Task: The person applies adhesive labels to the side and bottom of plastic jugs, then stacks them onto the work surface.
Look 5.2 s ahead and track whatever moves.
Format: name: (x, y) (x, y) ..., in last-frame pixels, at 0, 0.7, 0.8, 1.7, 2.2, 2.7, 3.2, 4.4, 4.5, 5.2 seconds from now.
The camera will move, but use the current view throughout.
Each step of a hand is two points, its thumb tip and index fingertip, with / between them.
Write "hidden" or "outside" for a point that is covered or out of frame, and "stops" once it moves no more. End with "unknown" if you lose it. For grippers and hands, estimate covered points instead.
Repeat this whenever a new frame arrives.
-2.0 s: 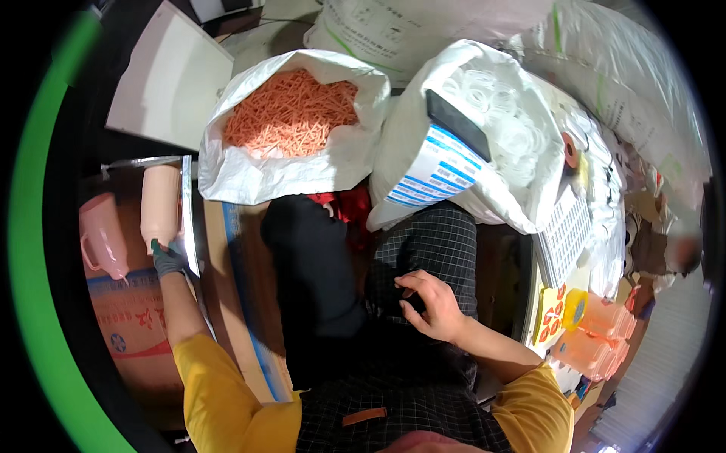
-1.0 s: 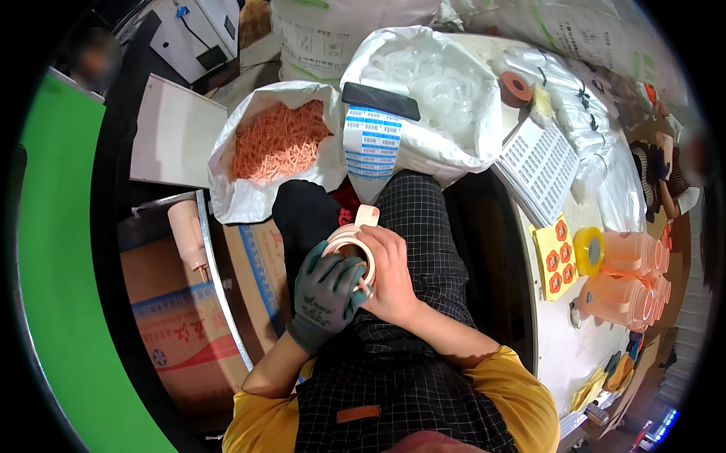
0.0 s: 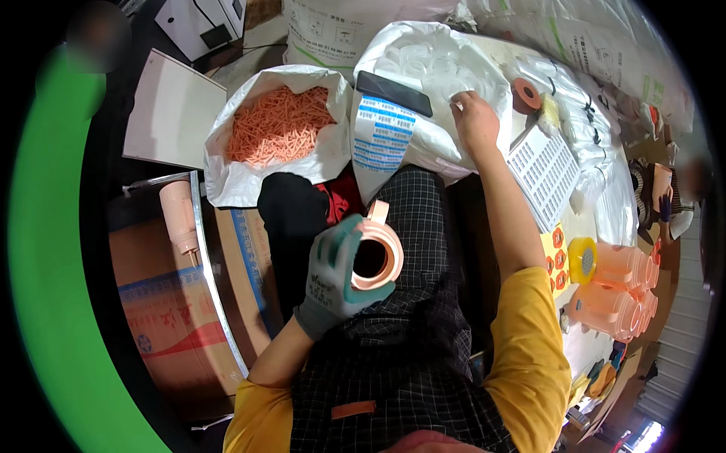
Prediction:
peach plastic jug: (370, 251) (369, 234) (369, 229) (402, 272) (383, 256) (387, 258) (378, 250) (383, 257) (382, 256) (378, 243)
small metal knife: (565, 323) (565, 323) (565, 323) (565, 323) (565, 323) (565, 323) (565, 323) (565, 323) (561, 305) hidden
small blue and white label: hidden hidden hidden hidden hidden (348, 156) (335, 225) hidden hidden hidden
left hand: (389, 280)/(360, 225) (378, 262)/(368, 234) (378, 257)/(368, 226) (407, 281)/(404, 263) (348, 153)/(338, 128) (343, 157)/(341, 149) (325, 228)/(322, 226) (384, 265)/(383, 228) (380, 260)/(379, 224) (515, 236)/(538, 202)
right hand: (452, 104)/(453, 101) (379, 280)/(386, 254) (374, 278)/(385, 253) (431, 308)/(456, 274) (422, 315)/(442, 258) (421, 319)/(441, 256) (402, 319)/(430, 259) (498, 256)/(503, 245) (548, 294)/(554, 286) (560, 165)/(561, 162)

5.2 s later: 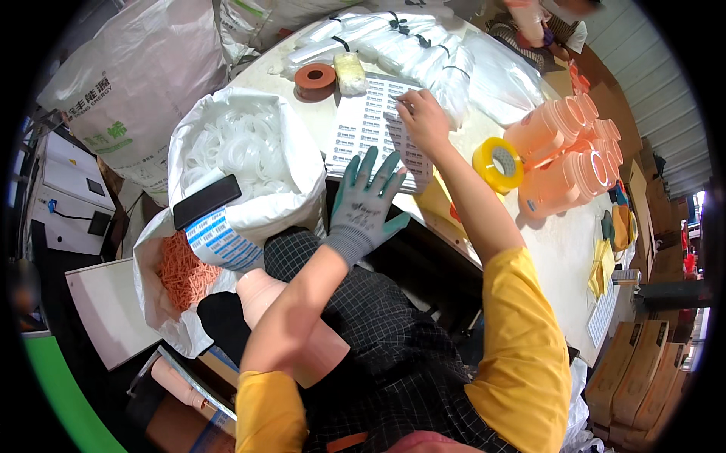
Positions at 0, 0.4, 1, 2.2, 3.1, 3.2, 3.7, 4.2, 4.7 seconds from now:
peach plastic jug: (295, 328) (295, 328) (295, 328) (297, 332) (295, 329) (285, 343) (292, 334) (285, 315) (285, 315)
small metal knife: hidden hidden hidden (286, 326) (299, 321) (295, 343) (442, 245) (468, 234) (494, 224)
clear logo sticker: hidden hidden hidden (292, 323) (285, 320) (261, 344) hidden hidden hidden
orange flower sticker: hidden hidden hidden hidden hidden hidden (480, 227) (480, 227) (453, 233)
left hand: (402, 217)/(397, 169) (401, 214)/(397, 171) (364, 332)/(352, 310) (318, 362)/(306, 350) (287, 353)/(278, 338) (241, 335)/(232, 321) (238, 285)/(226, 272) (444, 204)/(446, 188) (441, 221)/(448, 187)
right hand: (400, 108)/(402, 102) (388, 92)/(387, 87) (340, 254)/(325, 241) (320, 323)/(294, 320) (317, 323)/(302, 310) (308, 343)/(294, 330) (440, 244)/(439, 235) (474, 199)/(480, 201) (468, 223)/(484, 219)

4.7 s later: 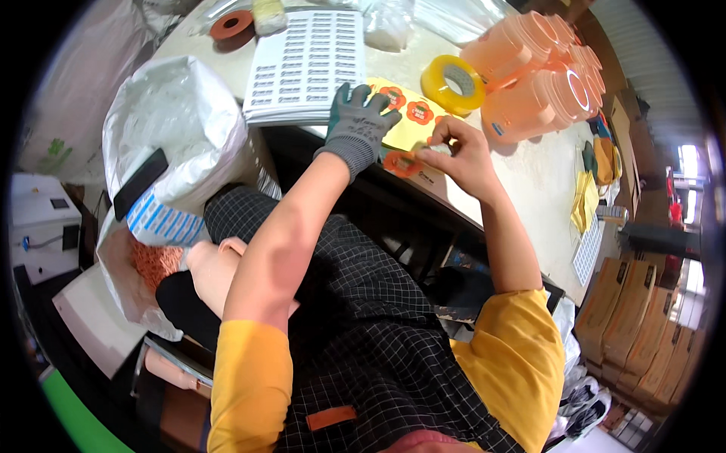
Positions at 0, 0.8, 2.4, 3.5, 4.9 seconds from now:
peach plastic jug: (227, 283) (236, 300) (541, 191) (555, 156) (555, 156)
peach plastic jug: (170, 369) (170, 369) (170, 369) (173, 369) (195, 317)
small metal knife: (440, 148) (229, 277) (537, 228) hidden (527, 209)
orange flower sticker: (402, 164) (239, 306) hidden hidden (545, 145)
left hand: (391, 152)/(396, 114) (291, 324)/(232, 326) (378, 298)/(377, 267) (195, 343)/(191, 353) (238, 328)/(220, 324)
right hand: (417, 151)/(437, 145) (231, 298)/(232, 273) (534, 208)/(537, 215) (362, 185)/(363, 152) (228, 343)/(193, 304)

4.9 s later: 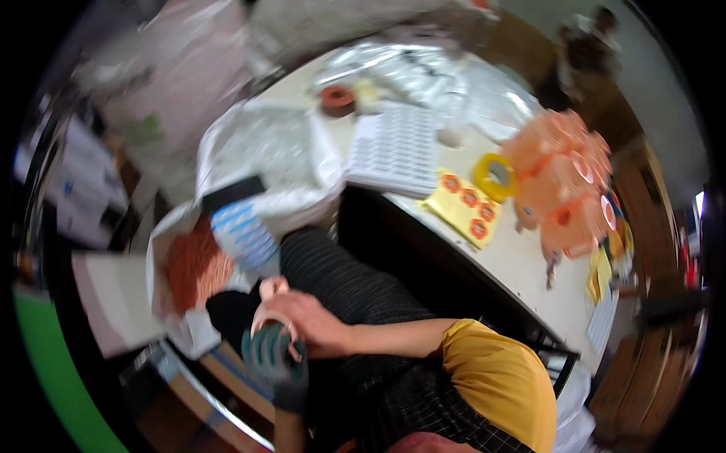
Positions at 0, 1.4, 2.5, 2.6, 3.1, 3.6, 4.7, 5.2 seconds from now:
peach plastic jug: (275, 311) (298, 316) (276, 310) (277, 308) (300, 320) (335, 319) (330, 323) (308, 323)
small blue and white label: hidden hidden hidden hidden hidden hidden (237, 285) (259, 332)
left hand: (300, 340)/(286, 331) (338, 325)/(299, 299) (303, 323)/(278, 306) (299, 318)/(280, 306) (297, 310)/(291, 301) (346, 340)/(329, 324) (235, 292)/(225, 287) (251, 341)/(252, 339)
right hand: (282, 353)/(267, 305) (276, 158)/(285, 151) (312, 338)/(306, 321) (309, 337)/(309, 318) (317, 333)/(316, 319) (386, 332)/(386, 274) (393, 347)/(373, 290) (369, 354)/(348, 307)

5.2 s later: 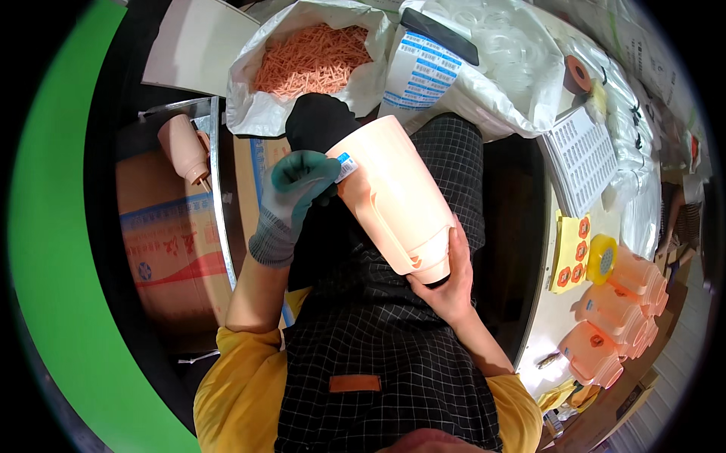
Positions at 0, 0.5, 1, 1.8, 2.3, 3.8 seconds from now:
peach plastic jug: (394, 198) (409, 197) (405, 199) (384, 195) (384, 195) (392, 199)
small metal knife: (549, 360) (549, 360) (549, 360) (588, 244) hidden (434, 193)
small blue and white label: (345, 165) (357, 136) hidden hidden hidden hidden
left hand: (328, 168)/(329, 166) (340, 197)/(316, 150) (404, 230)/(405, 184) (511, 195)/(538, 163) (525, 195)/(545, 162) (390, 242)/(389, 227)
right hand: (411, 273)/(453, 224) (477, 274)/(501, 193) (467, 186)/(488, 163) (573, 235)/(582, 232) (564, 144)/(567, 139) (427, 211)/(415, 184)

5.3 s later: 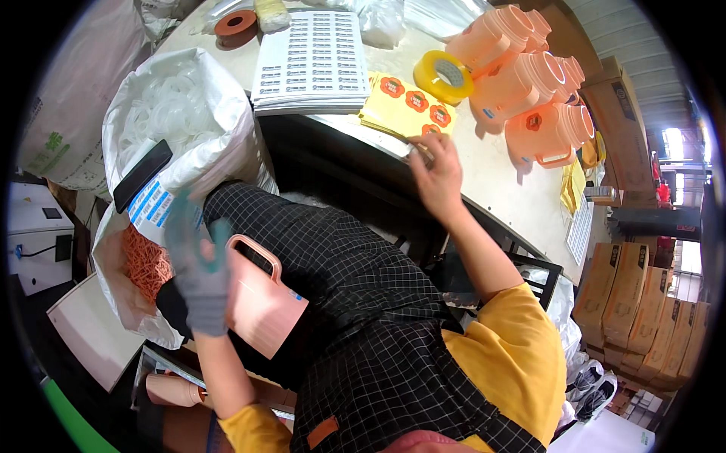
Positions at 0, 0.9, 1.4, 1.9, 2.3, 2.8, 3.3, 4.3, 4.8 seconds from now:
peach plastic jug: (256, 300) (256, 300) (229, 286) (238, 293) (233, 297) (248, 284) (314, 213) (407, 213) (456, 213)
peach plastic jug: (174, 391) (174, 391) (174, 391) (174, 391) (174, 391) (174, 391) (174, 391) (174, 391) (170, 412)
small metal knife: (423, 154) (349, 196) (299, 227) (267, 277) (269, 281) (266, 287) (408, 182) hidden hidden
orange flower sticker: hidden hidden (264, 234) (244, 291) (247, 294) (254, 288) (302, 238) hidden hidden
left hand: (222, 226)/(195, 192) (410, 164)/(408, 125) (319, 322)/(292, 304) (311, 317)/(241, 319) (310, 317)/(240, 318) (305, 314)/(263, 303) (318, 307)/(263, 296) (183, 351)/(176, 362) (187, 408)/(195, 419)
right hand: (414, 152)/(413, 141) (451, 102)/(446, 85) (305, 238)/(274, 235) (275, 279)/(245, 291) (278, 281)/(247, 292) (283, 281)/(251, 280) (369, 201)/(374, 188) (514, 134)/(542, 140) (325, 170)/(317, 138)

